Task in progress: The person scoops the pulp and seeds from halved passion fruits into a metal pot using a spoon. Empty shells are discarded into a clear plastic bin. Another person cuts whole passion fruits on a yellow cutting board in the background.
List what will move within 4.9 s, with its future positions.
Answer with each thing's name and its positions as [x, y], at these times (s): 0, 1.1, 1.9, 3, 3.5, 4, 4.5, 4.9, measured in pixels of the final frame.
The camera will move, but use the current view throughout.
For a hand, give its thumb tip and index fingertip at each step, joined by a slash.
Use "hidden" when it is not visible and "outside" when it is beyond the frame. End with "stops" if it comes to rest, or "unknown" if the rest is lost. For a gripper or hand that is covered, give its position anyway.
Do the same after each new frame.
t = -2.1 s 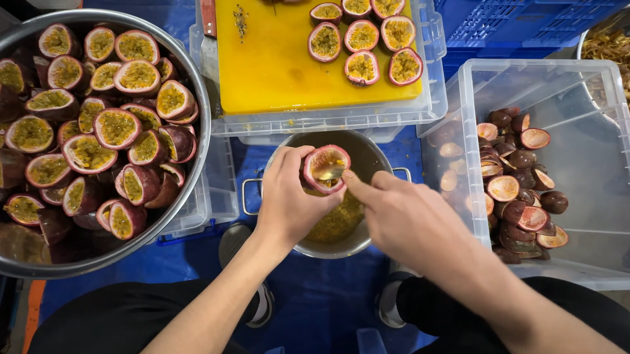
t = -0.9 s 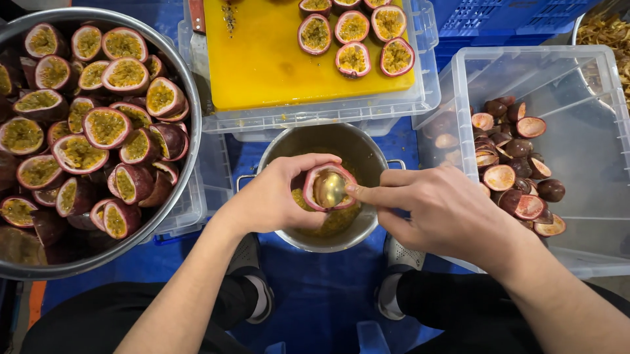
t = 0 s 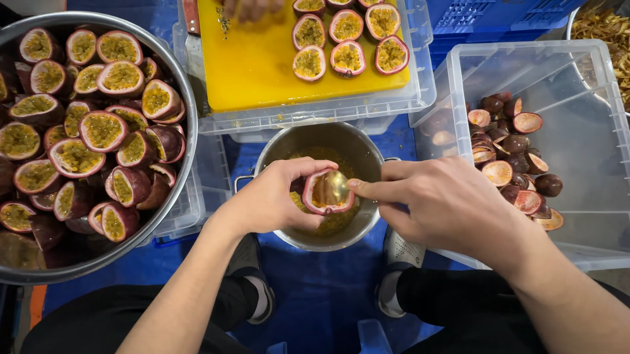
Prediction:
metal spoon: [338, 186] [333, 189] [353, 158] [335, 159] [341, 156] [341, 168] [343, 175] [344, 175]
passion fruit half: [328, 192] [328, 190] [334, 173] [332, 169] [334, 163] [333, 169] [333, 177] [316, 165]
left hand: [324, 222]/[339, 172] [320, 220]/[339, 170] [348, 204]/[341, 152] [352, 180]/[321, 157] [353, 173]/[318, 155] [337, 187]/[332, 148] [325, 184]/[334, 157] [308, 179]/[321, 148]
right hand: [383, 199]/[353, 187] [375, 204]/[349, 192] [399, 177]/[370, 156] [378, 196]/[350, 160] [382, 192]/[356, 159] [376, 189]/[351, 174] [377, 198]/[351, 182] [380, 197]/[359, 183]

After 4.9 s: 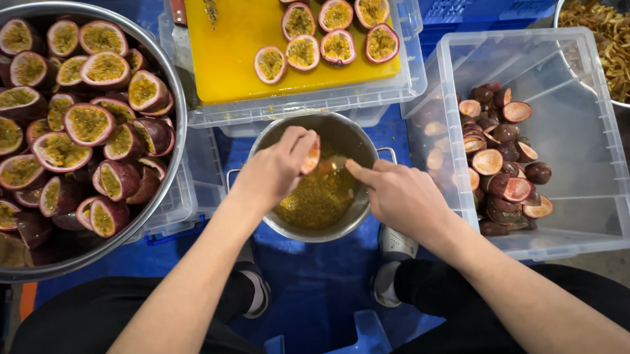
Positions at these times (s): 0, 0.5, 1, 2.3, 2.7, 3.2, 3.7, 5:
metal spoon: [337, 163] [337, 181] hidden [320, 168] [322, 172] [322, 173] [327, 172] [334, 150]
passion fruit half: [309, 154] [298, 139] [508, 185] stops
passion fruit half: [271, 65] [271, 65] [271, 65] [311, 171] [312, 174] [313, 174] [319, 176] [325, 148]
left hand: [302, 169]/[314, 136] [295, 168]/[301, 124] [474, 146]/[462, 103] [318, 200]/[318, 148] [316, 204]/[323, 157] [319, 205]/[323, 157] [321, 208]/[325, 156] [343, 178]/[320, 121]
right hand: [373, 184]/[352, 171] [373, 201]/[350, 186] [363, 245]/[350, 234] [372, 182]/[334, 165] [365, 191]/[335, 172] [365, 192]/[336, 175] [373, 186]/[340, 169] [381, 171]/[353, 149]

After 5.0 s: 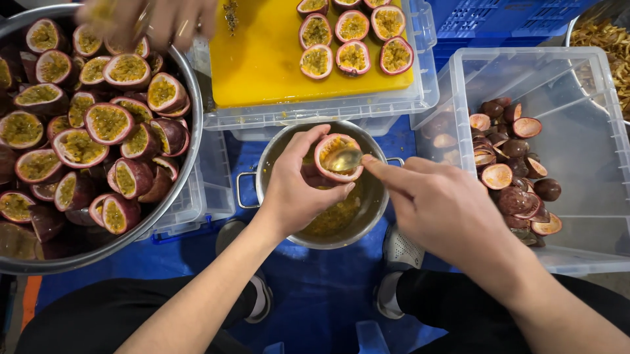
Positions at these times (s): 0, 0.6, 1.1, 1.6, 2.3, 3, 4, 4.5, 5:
metal spoon: [346, 159] [347, 161] [345, 166] [349, 175] [345, 155] [337, 171] [348, 176] [337, 178] [354, 189]
passion fruit half: [338, 157] [336, 160] [337, 167] [338, 171] [337, 167] [332, 164] [325, 174] [327, 173] [309, 165]
left hand: [354, 187]/[334, 130] [355, 189]/[336, 137] [360, 195]/[339, 145] [360, 202]/[338, 147] [362, 182]/[328, 148] [357, 179]/[317, 148] [310, 192]/[328, 157] [315, 189]/[331, 156] [295, 178]/[311, 149]
right hand: [393, 182]/[365, 160] [396, 186]/[367, 158] [392, 190]/[363, 164] [401, 194]/[364, 173] [389, 187]/[366, 156] [379, 200]/[352, 168] [390, 192]/[362, 180] [376, 197]/[354, 187] [391, 205]/[363, 190]

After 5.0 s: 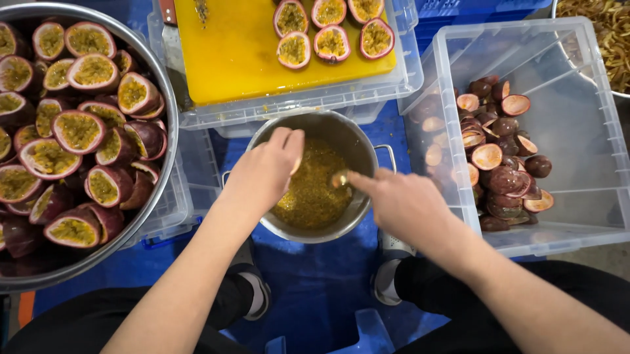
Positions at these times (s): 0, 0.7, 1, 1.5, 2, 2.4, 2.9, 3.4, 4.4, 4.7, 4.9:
metal spoon: [341, 179] [347, 228] [352, 214] [354, 205] [356, 113] [321, 140] [312, 150] [313, 154] [324, 157] [325, 161] [322, 173]
passion fruit half: [294, 157] [544, 171] [542, 128] hidden hidden hidden hidden hidden hidden hidden hidden
passion fruit half: [293, 50] [293, 50] [296, 49] [299, 64] [306, 125] [307, 153] [305, 152] [308, 154] [316, 162] [318, 168] [318, 175]
left hand: [280, 171]/[294, 140] [381, 91]/[330, 62] [317, 75]/[285, 26] [308, 83]/[295, 37] [324, 146]/[304, 104] [325, 178]/[299, 134] [321, 170]/[294, 133] [322, 175]/[297, 134] [326, 190]/[313, 140] [319, 202]/[322, 150] [319, 208]/[327, 156]
right hand: [379, 193]/[350, 179] [373, 236]/[359, 227] [378, 228]/[366, 223] [380, 218]/[366, 209] [402, 155]/[372, 118] [373, 176]/[341, 144] [358, 187]/[329, 153] [359, 194]/[329, 155] [377, 175]/[342, 154] [385, 172]/[346, 162] [381, 180]/[338, 170]

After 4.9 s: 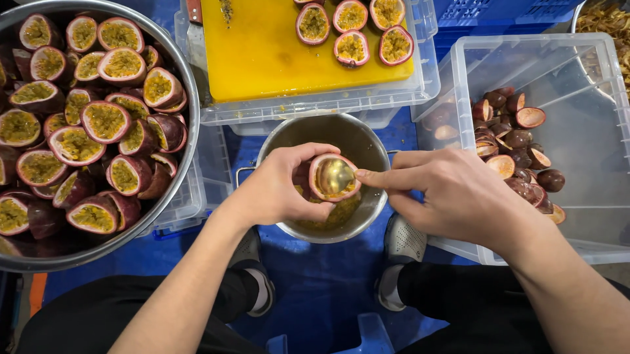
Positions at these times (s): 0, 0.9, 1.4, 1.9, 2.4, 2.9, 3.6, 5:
metal spoon: [339, 176] [347, 180] [347, 181] [357, 148] [346, 158] [345, 160] [344, 161] [344, 167]
passion fruit half: [334, 178] [339, 186] [342, 187] [336, 165] [335, 154] [335, 157] [334, 168] [335, 159]
left hand: [334, 211]/[344, 160] [333, 218]/[352, 174] [338, 217]/[353, 172] [353, 192]/[340, 142] [354, 180]/[333, 135] [349, 185]/[328, 140] [343, 193]/[340, 131] [342, 180]/[329, 139]
right hand: [397, 187]/[355, 174] [402, 193]/[365, 179] [399, 192]/[364, 180] [408, 172]/[379, 150] [394, 188]/[365, 157] [394, 190]/[366, 160] [383, 183]/[357, 160] [381, 191]/[353, 167]

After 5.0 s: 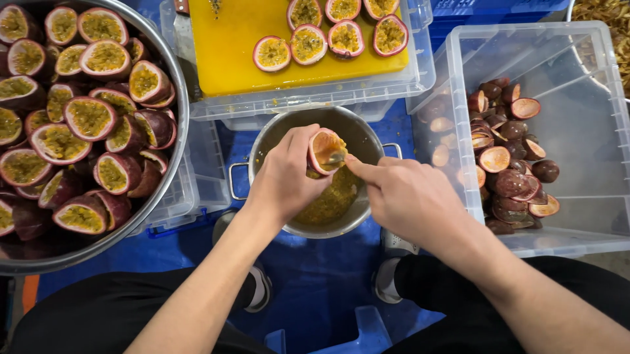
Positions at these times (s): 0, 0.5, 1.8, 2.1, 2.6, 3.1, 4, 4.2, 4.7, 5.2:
metal spoon: [336, 158] [334, 163] [345, 179] [343, 149] [351, 156] [349, 162] [348, 183] [342, 206] [350, 213] [368, 161]
passion fruit half: [327, 150] [325, 161] [312, 146] [317, 154] [318, 144] [332, 153] [315, 135] [336, 141] [542, 164] [548, 171]
left hand: [335, 172]/[321, 129] [319, 178]/[329, 139] [303, 163]/[314, 127] [308, 167]/[321, 132] [304, 163]/[319, 119] [312, 173]/[338, 131] [318, 163]/[308, 107] [346, 164]/[328, 127] [435, 107]/[420, 69] [285, 77]/[257, 42]
right hand: [374, 182]/[346, 158] [375, 184]/[350, 176] [381, 191]/[359, 183] [382, 172]/[364, 158] [382, 178]/[367, 165] [371, 180]/[355, 176] [382, 196]/[370, 189] [370, 216]/[366, 212] [377, 230]/[372, 226] [410, 190]/[389, 182]

